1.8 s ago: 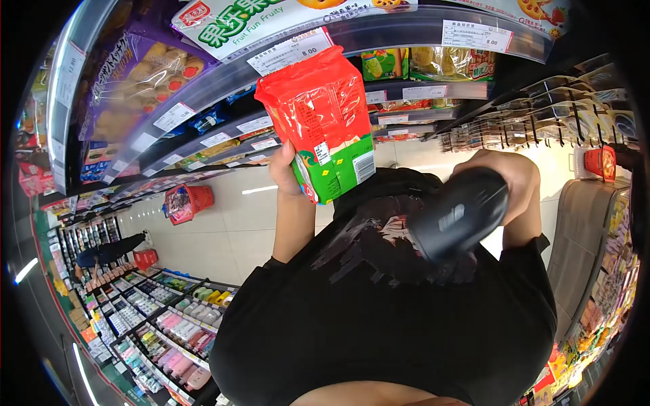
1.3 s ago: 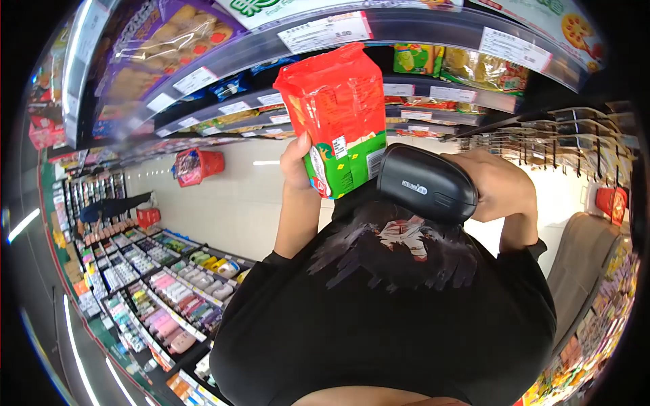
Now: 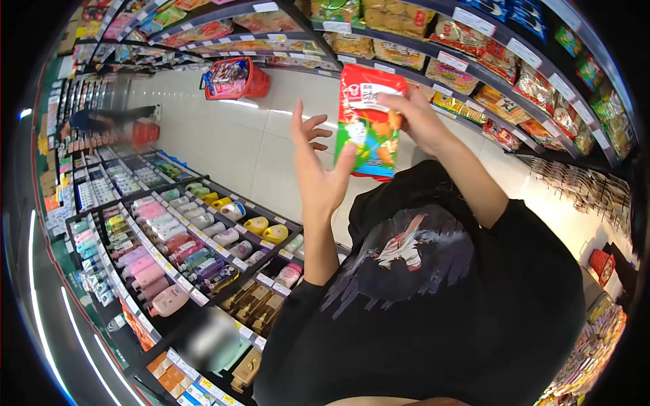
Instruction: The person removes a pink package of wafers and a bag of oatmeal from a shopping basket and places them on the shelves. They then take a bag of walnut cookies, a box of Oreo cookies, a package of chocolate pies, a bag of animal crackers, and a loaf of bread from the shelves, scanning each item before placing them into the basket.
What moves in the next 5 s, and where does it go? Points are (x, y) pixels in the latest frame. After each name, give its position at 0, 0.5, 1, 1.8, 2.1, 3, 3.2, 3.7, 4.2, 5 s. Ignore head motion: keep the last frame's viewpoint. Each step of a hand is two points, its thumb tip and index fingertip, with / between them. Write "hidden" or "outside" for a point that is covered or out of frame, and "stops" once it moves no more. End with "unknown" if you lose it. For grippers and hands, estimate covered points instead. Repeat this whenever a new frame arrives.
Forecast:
red and green bag of animal crackers: (370, 122) (304, 94) (229, 78) (217, 109) (214, 93) (203, 88) (209, 85) stops
left hand: (360, 145)/(309, 107) (281, 109)/(278, 92) (200, 91)/(202, 81) (196, 114)/(203, 115) (195, 96)/(201, 98) (189, 89)/(191, 89) (193, 85)/(196, 85) (199, 87)/(201, 81) (186, 107)/(189, 107) (219, 112)/(222, 112)
right hand: (380, 95)/(373, 92) (296, 41)/(295, 46) (204, 38)/(209, 39) (201, 106)/(209, 107) (202, 88)/(208, 90) (190, 85)/(197, 82) (198, 82)/(204, 81) (201, 85)/(208, 83) (198, 101)/(202, 103) (218, 148)/(225, 149)

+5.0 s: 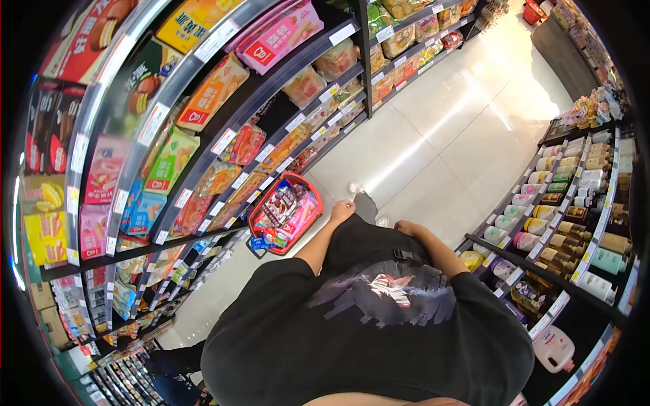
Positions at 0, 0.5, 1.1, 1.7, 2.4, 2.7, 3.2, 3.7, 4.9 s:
black and orange barcode scanner: (367, 88) (367, 88) (367, 88) (367, 88) (367, 88) (367, 88) (367, 88) (409, 134) (325, 58)
loaf of bread in a clear bag: (304, 86) (304, 86) (304, 86) (308, 91) (311, 92) (309, 84) (276, 106) (255, 136) (245, 162)
left hand: (354, 206)/(353, 205) (352, 171)/(352, 174) (286, 92)/(278, 95) (303, 88)/(292, 89) (308, 98)/(290, 95) (288, 102)/(260, 95) (247, 109)/(270, 72) (256, 111)/(263, 83) (233, 167)/(238, 145)
right hand: (393, 236)/(394, 233) (405, 191)/(409, 190) (322, 83)/(324, 78) (312, 86)/(311, 78) (323, 80)/(327, 86) (314, 45)/(323, 59) (324, 35)/(323, 42) (402, 131)/(402, 135) (342, 54)/(305, 63)

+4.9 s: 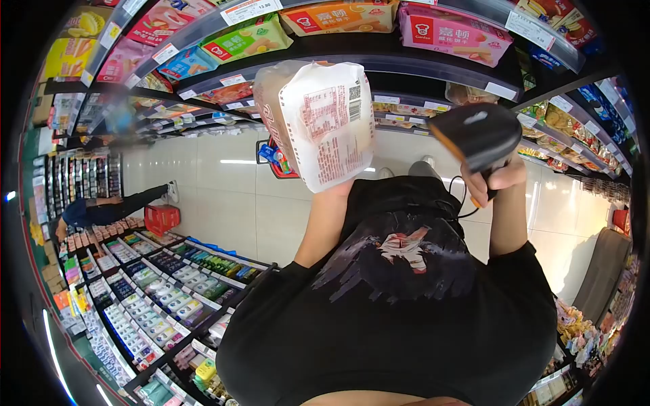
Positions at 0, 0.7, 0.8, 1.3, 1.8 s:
black and orange barcode scanner: (479, 142) (459, 132) (461, 134) (419, 178) (379, 216)
loaf of bread in a clear bag: (317, 124) (345, 126) (359, 123) (430, 182) (338, 192)
left hand: (301, 129)/(324, 107) (314, 138)/(334, 110) (322, 138)/(343, 107) (405, 179)/(404, 167) (314, 186)/(329, 183)
right hand: (496, 184)/(463, 139) (472, 160)/(470, 127) (471, 159)/(472, 143) (428, 186)/(430, 187) (333, 177)/(333, 182)

